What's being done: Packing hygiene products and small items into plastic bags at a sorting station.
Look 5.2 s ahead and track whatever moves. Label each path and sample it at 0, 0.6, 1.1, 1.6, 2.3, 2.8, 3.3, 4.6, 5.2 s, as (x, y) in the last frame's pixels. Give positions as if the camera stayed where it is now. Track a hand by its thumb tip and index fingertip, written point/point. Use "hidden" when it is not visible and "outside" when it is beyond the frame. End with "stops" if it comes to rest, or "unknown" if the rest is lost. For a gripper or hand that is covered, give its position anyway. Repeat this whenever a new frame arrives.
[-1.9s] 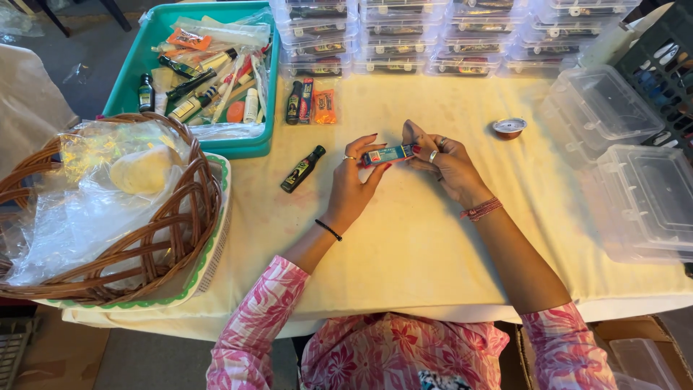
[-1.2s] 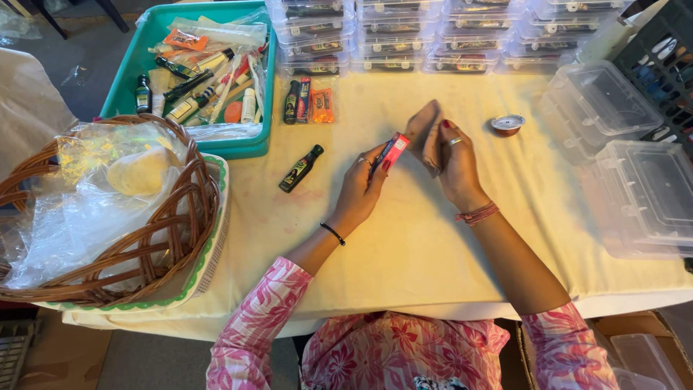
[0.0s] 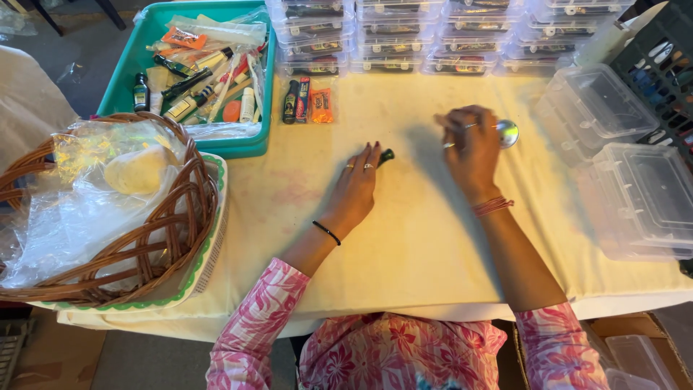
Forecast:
small dark green hair oil bottle: (379, 161) (389, 163) (384, 161) (383, 160) (388, 165) (389, 167) (389, 169) (388, 169) (404, 178)
brown wiping cloth: (453, 126) (406, 146) (390, 158) (388, 155) (405, 151) (408, 150) (407, 152) (382, 158) (420, 149)
left hand: (364, 184)/(371, 144) (381, 185)/(380, 156) (371, 180)/(367, 147) (371, 179)/(364, 144) (368, 175)/(367, 148) (369, 176)/(368, 147) (369, 178)/(368, 148) (372, 169)/(369, 152) (380, 169)/(389, 173)
right hand: (452, 132)/(454, 117) (411, 153)/(406, 138) (404, 176)/(387, 160) (396, 176)/(377, 160) (416, 162)/(410, 148) (415, 159)/(413, 148) (414, 161)/(412, 151) (401, 169)/(389, 152) (428, 138)/(430, 158)

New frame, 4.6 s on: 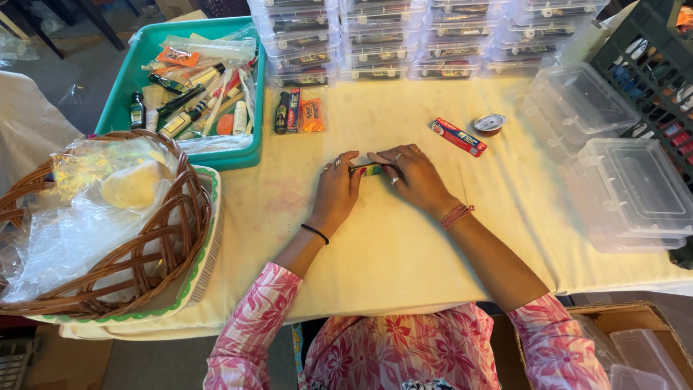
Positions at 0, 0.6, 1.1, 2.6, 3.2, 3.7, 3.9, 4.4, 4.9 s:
small dark green hair oil bottle: (371, 169) (390, 177) (397, 183) stops
brown wiping cloth: (368, 159) (405, 149) (413, 142) (395, 157) stops
left hand: (359, 171)/(356, 154) (368, 171)/(378, 174) (380, 185)/(391, 180) (386, 185)/(399, 180) stops
right hand: (387, 169)/(374, 153) (412, 138)/(415, 157) (426, 128)/(422, 150) (401, 142)/(407, 166) (408, 139)/(408, 163) stops

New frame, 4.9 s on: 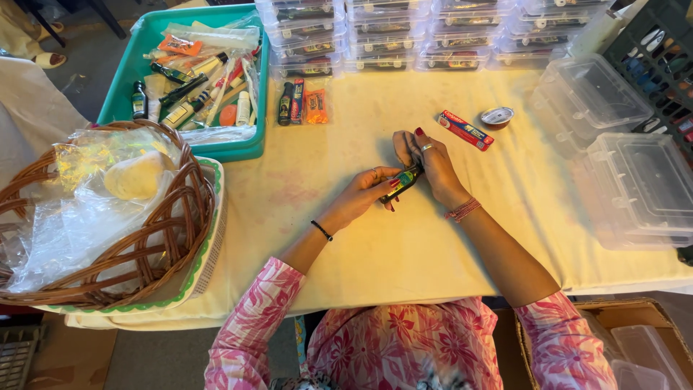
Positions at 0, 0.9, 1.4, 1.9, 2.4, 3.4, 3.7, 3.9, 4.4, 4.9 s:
small dark green hair oil bottle: (402, 182) (409, 183) (407, 179) (405, 176) (408, 173) (392, 172) (388, 169) (388, 169) (393, 173) (374, 157)
brown wiping cloth: (404, 147) (409, 153) (411, 149) (411, 149) (425, 136) (409, 150) (406, 149) (406, 150) (406, 151) (388, 158)
left hand: (392, 183)/(404, 176) (400, 192)/(406, 176) (399, 194)/(402, 176) (394, 185)/(399, 171) (397, 184)/(405, 178) (396, 181)/(389, 167) (378, 167)/(378, 155) (378, 165)/(379, 155) (394, 182)/(391, 162) (368, 163)/(376, 157)
right hand: (419, 132)/(416, 153) (422, 129)/(410, 151) (427, 125)/(405, 145) (426, 127)/(406, 140) (434, 122)/(430, 140) (425, 128)/(399, 147) (420, 130)/(397, 150) (417, 131)/(399, 151) (418, 132)/(414, 164) (395, 151)/(392, 143)

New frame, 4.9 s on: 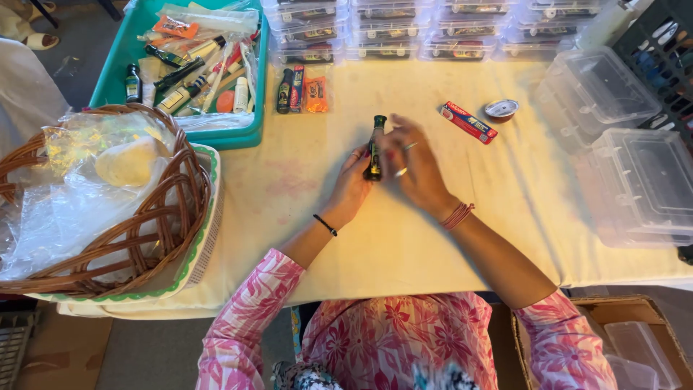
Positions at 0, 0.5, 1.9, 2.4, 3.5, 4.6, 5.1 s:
small dark green hair oil bottle: (375, 149) (360, 129) (361, 148) (363, 149) (365, 150) (379, 146) (379, 146)
brown wiping cloth: (390, 152) (377, 154) (401, 154) (405, 158) (406, 156) (459, 128) (516, 124)
left hand: (368, 156)/(377, 150) (363, 149)/(360, 135) (372, 157)/(366, 143) (373, 156)/(367, 143) (376, 156)/(370, 142) (369, 173)/(347, 149) (63, 139)/(28, 141)
right hand: (397, 144)/(393, 136) (382, 160)/(384, 129) (397, 167)/(393, 143) (390, 174)/(390, 150) (393, 174)/(392, 149) (487, 101)/(476, 109) (506, 121)/(526, 107)

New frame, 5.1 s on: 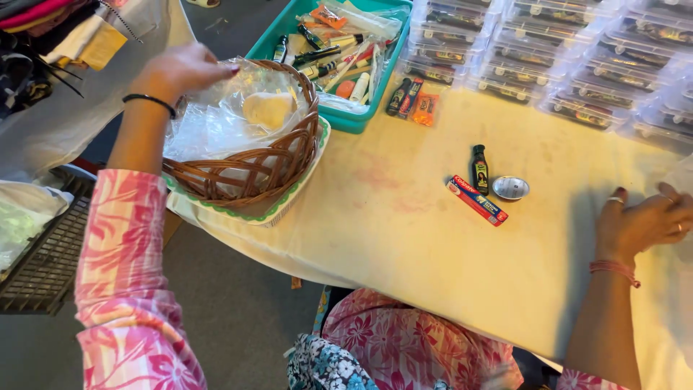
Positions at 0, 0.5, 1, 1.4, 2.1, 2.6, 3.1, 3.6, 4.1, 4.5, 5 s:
red and blue Colgate toothpaste box: (476, 200) (476, 200) (476, 200) (476, 200) (476, 200) (510, 198) (555, 190) (618, 222) stops
small dark green hair oil bottle: (479, 170) (479, 170) (479, 170) (479, 170) (479, 170) (494, 170) (518, 173) (513, 176) (524, 189) (543, 182) (497, 211)
brown wiping cloth: (639, 202) (665, 228) stops
small round foil-lidded cup: (510, 187) (498, 191) (497, 193) (500, 190) (511, 193) (523, 193) (556, 191) (595, 188) stops
small clear plastic bag: hidden hidden (221, 146) (223, 162) (343, 68) (447, 168) (435, 196) (449, 204) (460, 214) (462, 205) (449, 208)
left hand: (234, 72)/(208, 65) (234, 80)/(221, 86) (244, 149)/(241, 145) (244, 152)/(232, 151) (375, 106)/(353, 93) (451, 193)/(450, 193) (459, 201)/(439, 181) (473, 217)/(474, 183) (486, 249)/(497, 197) (477, 237)/(490, 207) (460, 187)/(446, 160)
right hand: (621, 199)/(651, 192) (495, 195)/(498, 173) (495, 198)/(500, 176) (497, 198)/(501, 176) (497, 205)/(509, 177) (487, 215)/(507, 177) (526, 206)/(542, 182) (515, 192)/(522, 182) (524, 203)/(530, 185) (528, 188)/(542, 168) (470, 229)/(491, 191)

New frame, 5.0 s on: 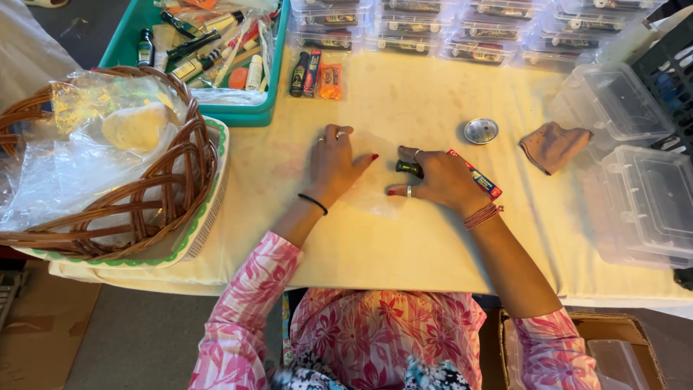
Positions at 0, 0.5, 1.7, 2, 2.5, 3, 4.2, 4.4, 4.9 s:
red and blue Colgate toothpaste box: (476, 175) (476, 175) (476, 175) (476, 175) (476, 175) (476, 175) (489, 127) (480, 116) (452, 137)
small dark green hair oil bottle: (413, 169) (410, 162) (425, 140) (416, 145) (378, 183) (374, 196) (375, 178) stops
small clear plastic bag: (370, 178) (371, 187) (391, 196) (397, 203) (395, 199) (399, 203) (404, 180) stops
left hand: (375, 154)/(355, 130) (373, 152)/(371, 151) (389, 163)/(398, 153) (397, 174)/(402, 170) (395, 164)/(401, 149) (394, 165)/(401, 156) (394, 175)/(402, 168) stops
right hand: (393, 194)/(403, 151) (398, 180)/(400, 146) (440, 133)/(451, 105) (430, 140)/(445, 118) (413, 153)/(407, 151) (406, 168)/(399, 162) (483, 123)/(481, 103) (472, 123)/(470, 95) (451, 137)/(451, 125)

